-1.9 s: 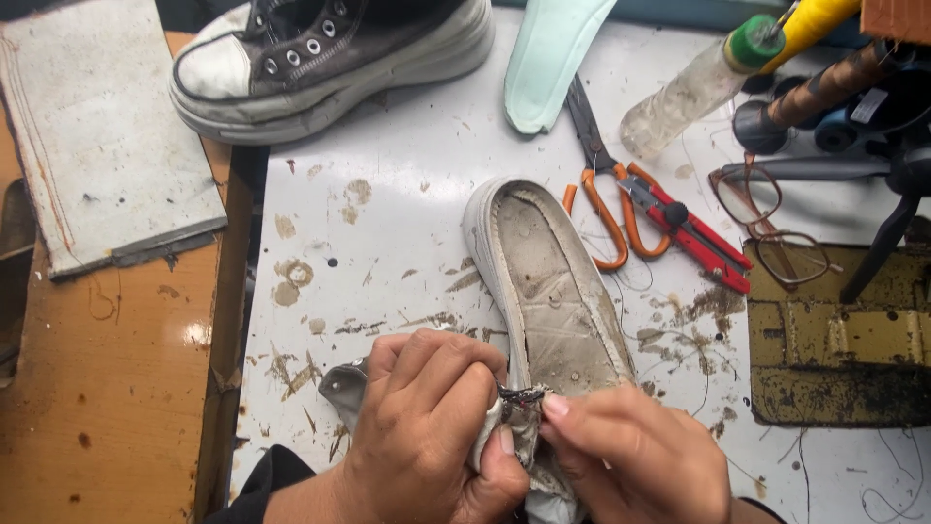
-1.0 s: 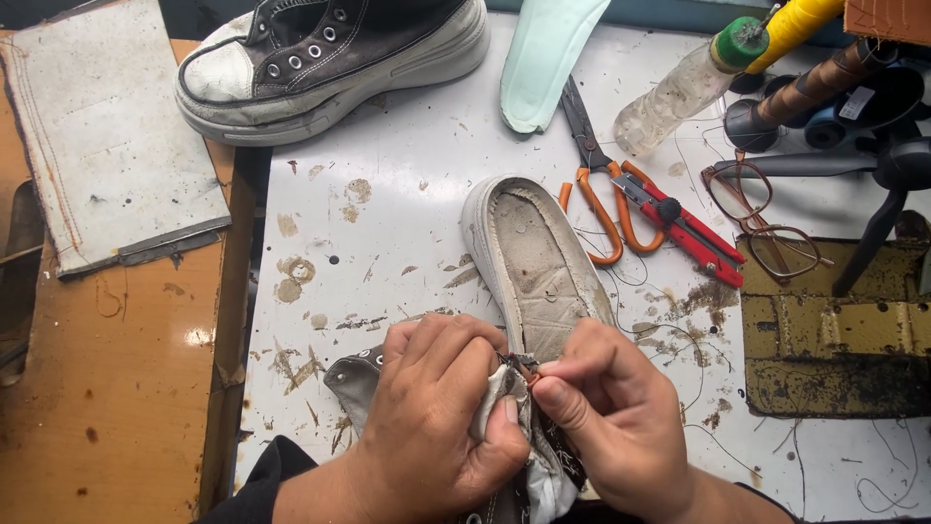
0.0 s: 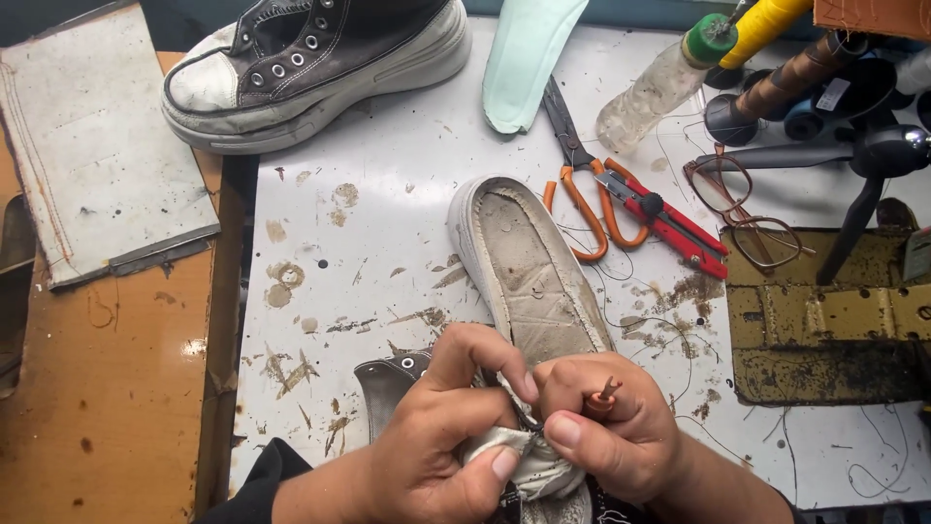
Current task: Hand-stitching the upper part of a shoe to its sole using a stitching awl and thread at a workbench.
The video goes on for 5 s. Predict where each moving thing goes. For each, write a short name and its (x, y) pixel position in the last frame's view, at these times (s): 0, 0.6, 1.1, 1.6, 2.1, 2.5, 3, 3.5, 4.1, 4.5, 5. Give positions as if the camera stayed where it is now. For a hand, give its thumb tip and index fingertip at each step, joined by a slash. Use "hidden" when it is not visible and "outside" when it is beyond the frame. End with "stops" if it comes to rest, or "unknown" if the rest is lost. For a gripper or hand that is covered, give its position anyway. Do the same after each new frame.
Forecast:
black canvas shoe upper: (521, 475) (511, 461) (509, 456) (511, 461) (523, 443) (483, 431) (441, 393) (454, 394) (395, 343) (428, 375) (428, 375)
detached rubber shoe sole: (538, 320) (538, 320) (538, 320) (538, 320) (538, 320) (538, 320) (538, 320) (538, 320) (565, 393) (590, 360) (593, 354)
small orange-handled awl: (599, 402) (610, 390) (599, 385) (589, 381) (580, 377) (568, 357) (595, 271) (595, 242) (599, 243) (675, 229) (668, 223)
left hand: (507, 453)/(511, 447) (471, 415)/(459, 411) (459, 409)/(444, 413) (472, 421)/(457, 416) (499, 402)/(472, 389) (520, 380)/(490, 350) (421, 280)/(427, 262) (445, 280)/(460, 278) (301, 198)/(318, 220) (427, 271)/(419, 266) (519, 341)/(527, 268)
right hand: (551, 421)/(572, 440) (607, 412)/(593, 363) (541, 422)/(531, 408) (537, 430)/(533, 413) (536, 391)/(546, 350) (530, 363)/(542, 349) (548, 281)/(568, 289) (548, 250)/(569, 251) (562, 245)/(565, 247) (626, 218)/(626, 215) (625, 220)/(623, 219)

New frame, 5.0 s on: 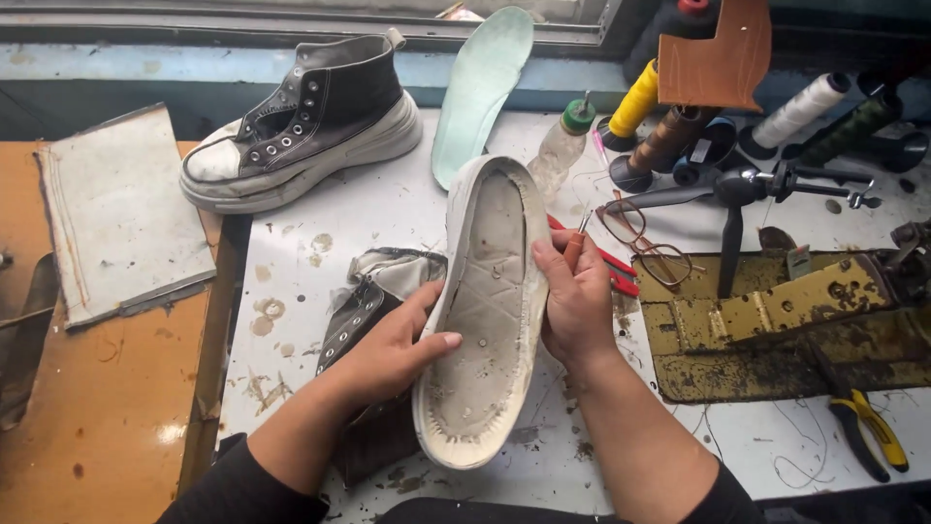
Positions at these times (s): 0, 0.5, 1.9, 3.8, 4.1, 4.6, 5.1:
detached rubber shoe sole: (483, 313) (449, 284) (360, 98) hidden (280, 7) (266, 17) outside
small orange-handled awl: (575, 249) (530, 251) (516, 279) (504, 283) (499, 287) (499, 292) (514, 286)
left hand: (459, 340)/(471, 290) (412, 303)/(427, 264) (397, 217)/(377, 167) unknown
right hand: (542, 248)/(543, 249) (514, 257)/(501, 264) (505, 296)/(490, 273) (480, 287)/(465, 279) (473, 296)/(461, 286) (471, 295)/(461, 290) (488, 286)/(474, 275)

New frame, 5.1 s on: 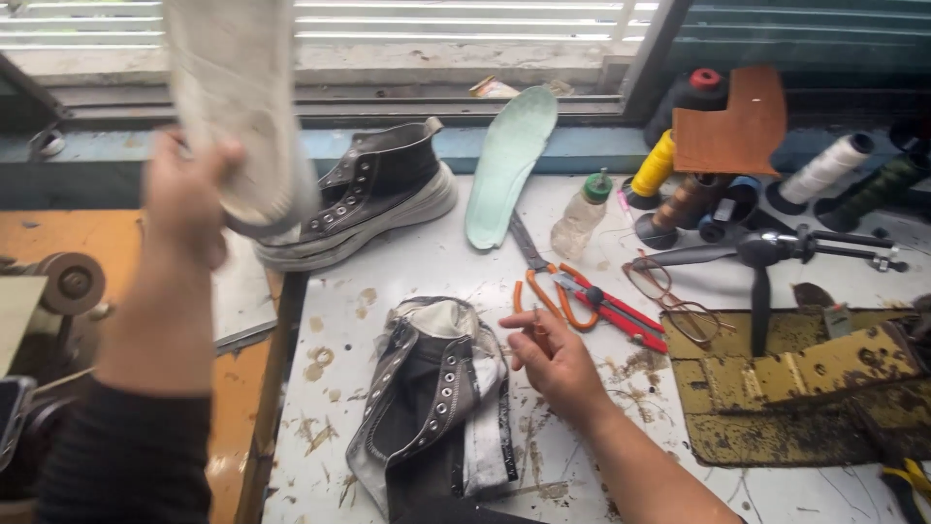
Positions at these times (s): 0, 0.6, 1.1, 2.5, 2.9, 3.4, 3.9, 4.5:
detached rubber shoe sole: (236, 95) (506, 349) (481, 353) (483, 367) (480, 373) (483, 369) (477, 370) (478, 353)
small orange-handled awl: (538, 338) hidden hidden (554, 366) stops
left hand: (238, 144)/(224, 133) (458, 381)/(450, 353) (425, 358)/(431, 347) (442, 386)/(419, 362) (441, 392)/(418, 370) (442, 390)/(422, 367) (435, 389)/(415, 365) (433, 362)/(427, 342)
right hand: (514, 338)/(502, 326) (543, 354)/(529, 329) (540, 357)/(526, 323) (511, 383)/(518, 322) (509, 384)/(513, 315) (512, 383)/(513, 326) (516, 347)/(506, 320) (520, 380)/(521, 319)

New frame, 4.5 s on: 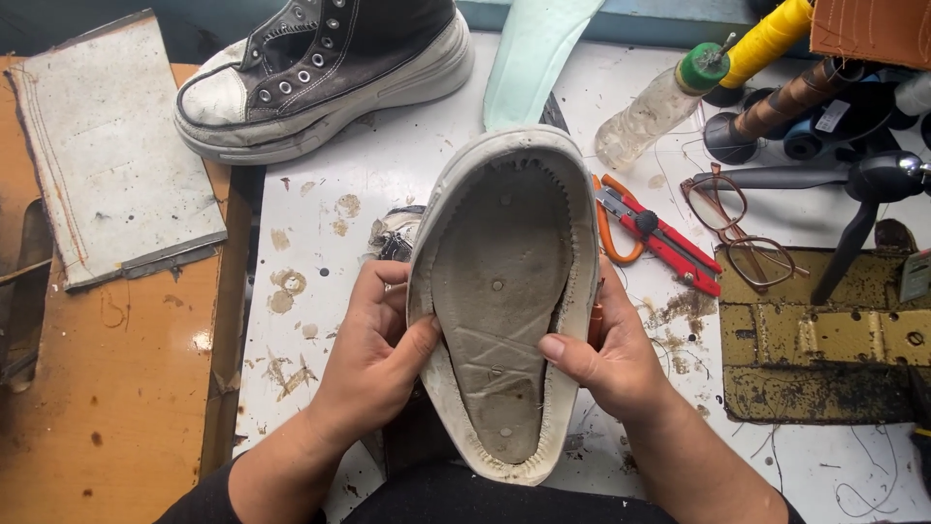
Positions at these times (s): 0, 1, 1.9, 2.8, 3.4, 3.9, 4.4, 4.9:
detached rubber shoe sole: (499, 303) (440, 285) (396, 257) (400, 278) (404, 281) (403, 281) (415, 284) (417, 284)
small orange-handled awl: (596, 323) (579, 335) (561, 348) (561, 367) (567, 379) (565, 378) (544, 367) (547, 369)
left hand: (440, 316)/(430, 286) (397, 308)/(399, 249) (384, 328)/(385, 231) (370, 355)/(433, 298) (364, 372)/(431, 292) (376, 383)/(432, 299) (419, 358)/(448, 321) (402, 354)/(447, 325)
right hand: (554, 343)/(554, 256) (512, 368)/(527, 293) (529, 404)/(491, 310) (501, 423)/(501, 334) (509, 421)/(511, 351) (508, 418)/(511, 352) (497, 411)/(489, 334) (499, 414)/(493, 339)

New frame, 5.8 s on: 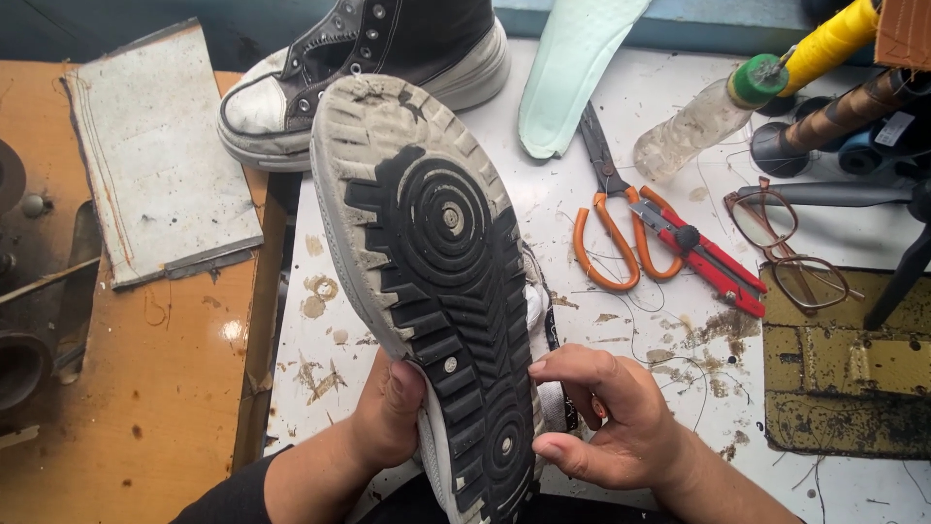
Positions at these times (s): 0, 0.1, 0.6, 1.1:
detached rubber shoe sole: (439, 291) (438, 292) (443, 310) (431, 312)
left hand: (402, 367)/(451, 295) (399, 363)/(456, 292) (371, 316)/(510, 306) (359, 306)/(500, 298)
right hand: (541, 446)/(540, 371) (541, 445)/(540, 370) (550, 453)/(543, 375) (567, 482)/(538, 409)

